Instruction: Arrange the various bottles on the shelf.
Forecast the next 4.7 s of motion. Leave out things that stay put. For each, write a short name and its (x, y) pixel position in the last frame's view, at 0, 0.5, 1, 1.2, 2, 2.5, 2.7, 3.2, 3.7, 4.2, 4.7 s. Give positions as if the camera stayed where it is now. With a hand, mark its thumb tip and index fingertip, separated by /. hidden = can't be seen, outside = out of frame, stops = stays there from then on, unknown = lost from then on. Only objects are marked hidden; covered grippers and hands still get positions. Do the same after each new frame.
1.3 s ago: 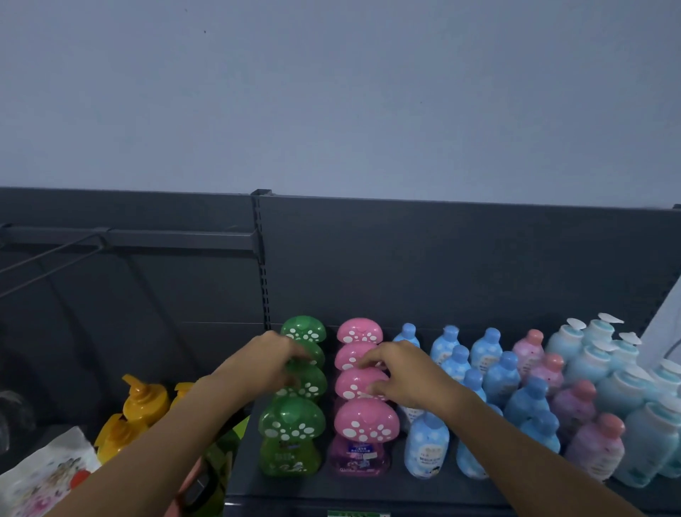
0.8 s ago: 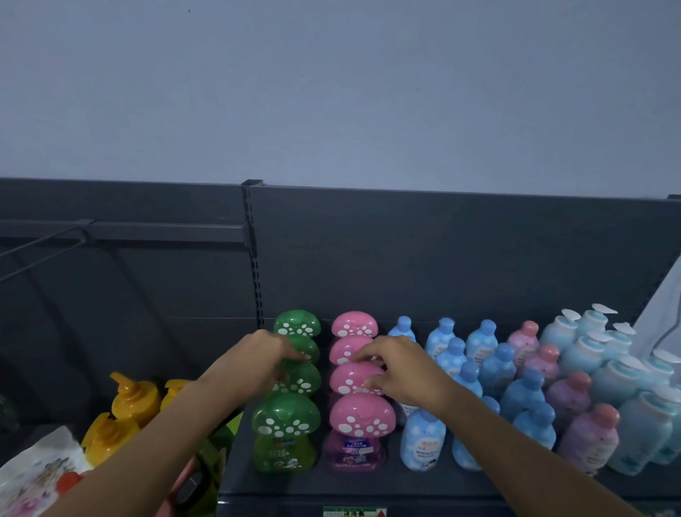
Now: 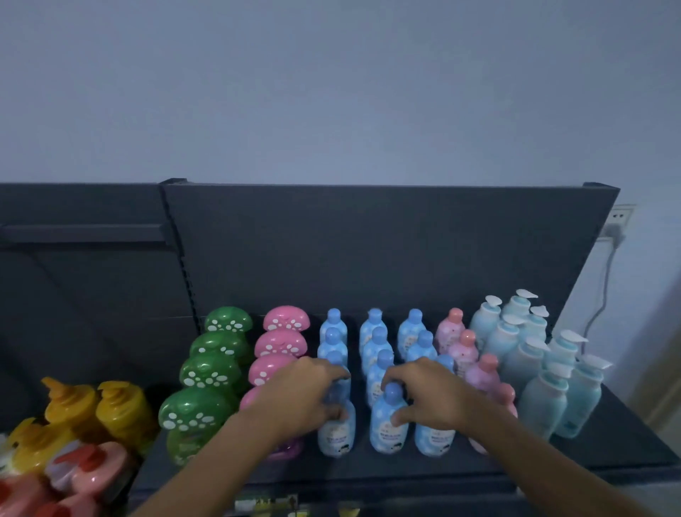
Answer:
blue baby lotion bottle: (434, 433) (434, 433) (441, 423) (448, 424) (459, 417) (463, 418) (464, 418) (466, 418) hidden hidden hidden
left hand: (345, 406)/(350, 371) (350, 410)/(355, 368) (404, 412)/(405, 379) (403, 408)/(405, 377) (454, 412)/(431, 398) (468, 421)/(441, 395) (464, 418)/(442, 397) (471, 418)/(446, 390) (513, 412)/(497, 379) (510, 408)/(492, 391) (533, 404)/(499, 378)
right hand: (392, 421)/(389, 392) (400, 416)/(386, 370) (442, 426)/(428, 393) (446, 422)/(430, 389) (440, 377)/(431, 360) (502, 371)/(489, 357) (500, 371)/(483, 362) (498, 365)/(476, 361) (475, 344)/(460, 332) (478, 342)/(460, 337) (518, 329)/(507, 314)

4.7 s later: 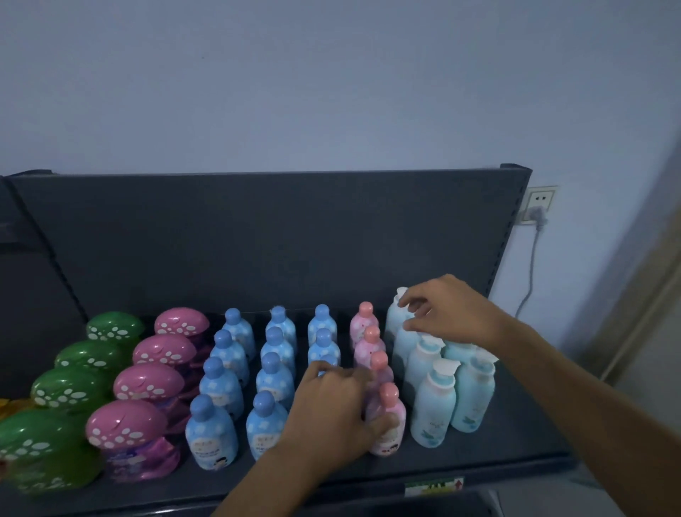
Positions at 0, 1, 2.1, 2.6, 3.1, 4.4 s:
pink baby lotion bottle: (386, 421) (365, 429) stops
teal pump bottle: (434, 405) (428, 409) (415, 412) stops
teal pump bottle: (473, 393) (481, 402) (465, 406) stops
teal pump bottle: (406, 346) (406, 346) (406, 346) (413, 330) stops
teal pump bottle: (445, 317) (445, 317) (445, 317) (448, 327) stops
left hand: (397, 410)/(376, 381) (465, 392)/(438, 374) (442, 349)/(429, 333) (419, 326)/(419, 303) (416, 319)/(421, 304) (412, 291)/(408, 282)
right hand: (406, 326)/(400, 309) (493, 398)/(485, 369) (468, 356)/(493, 337) (447, 315)/(439, 298) (448, 325)/(442, 310) (434, 302)/(430, 290)

